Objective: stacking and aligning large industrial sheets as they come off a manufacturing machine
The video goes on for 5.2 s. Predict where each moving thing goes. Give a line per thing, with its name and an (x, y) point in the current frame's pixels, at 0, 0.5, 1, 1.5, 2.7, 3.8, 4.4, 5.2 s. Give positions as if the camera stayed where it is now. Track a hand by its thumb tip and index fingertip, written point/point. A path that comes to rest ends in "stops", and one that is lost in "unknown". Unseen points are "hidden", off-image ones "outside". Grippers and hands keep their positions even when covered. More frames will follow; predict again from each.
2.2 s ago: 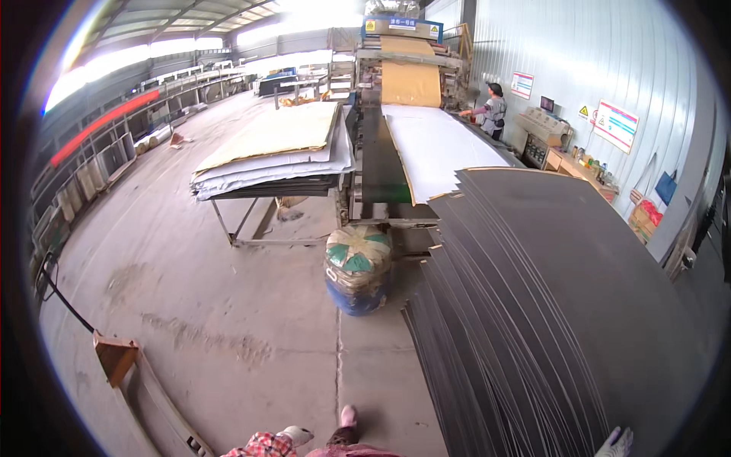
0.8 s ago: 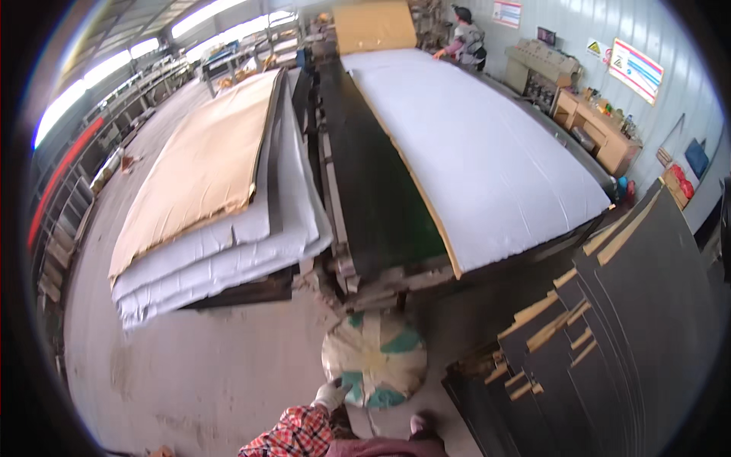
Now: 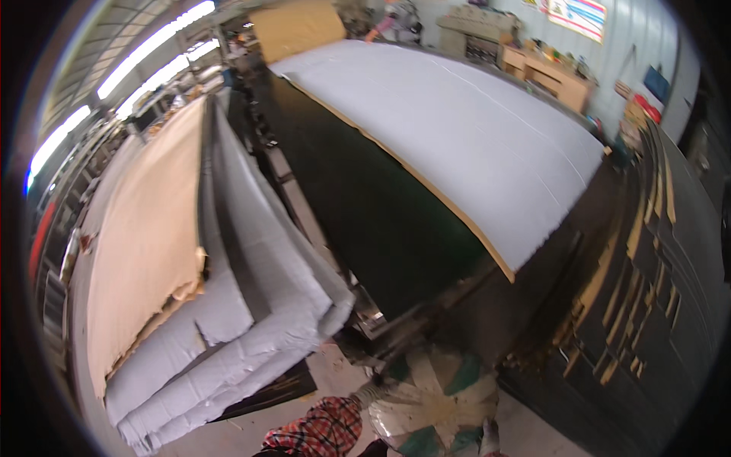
round tape-wrapped drum stool: (434, 406) (448, 415) (468, 437) (489, 419) hidden hidden hidden hidden
left hand: (398, 387)/(394, 376) (408, 417)/(391, 406) (429, 452)/(420, 449) (459, 421)/(466, 398) (238, 266)/(209, 260) (215, 254)/(193, 252) stops
right hand: (486, 420)/(489, 415) (517, 418)/(500, 421) (507, 424)/(524, 422) (478, 434)/(500, 418) (516, 269)/(510, 260) (644, 220)/(643, 211) (640, 199)/(638, 193) (641, 196)/(639, 193)

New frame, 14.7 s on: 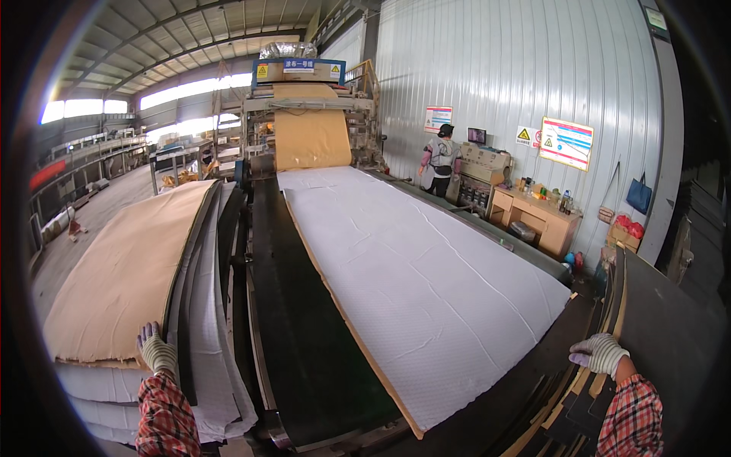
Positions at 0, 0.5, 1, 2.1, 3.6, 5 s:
right hand: (572, 359)/(576, 351) (573, 359)/(576, 350) (572, 359)/(576, 351) (572, 359)/(576, 351) (592, 338)/(599, 330) (568, 362)/(574, 350)

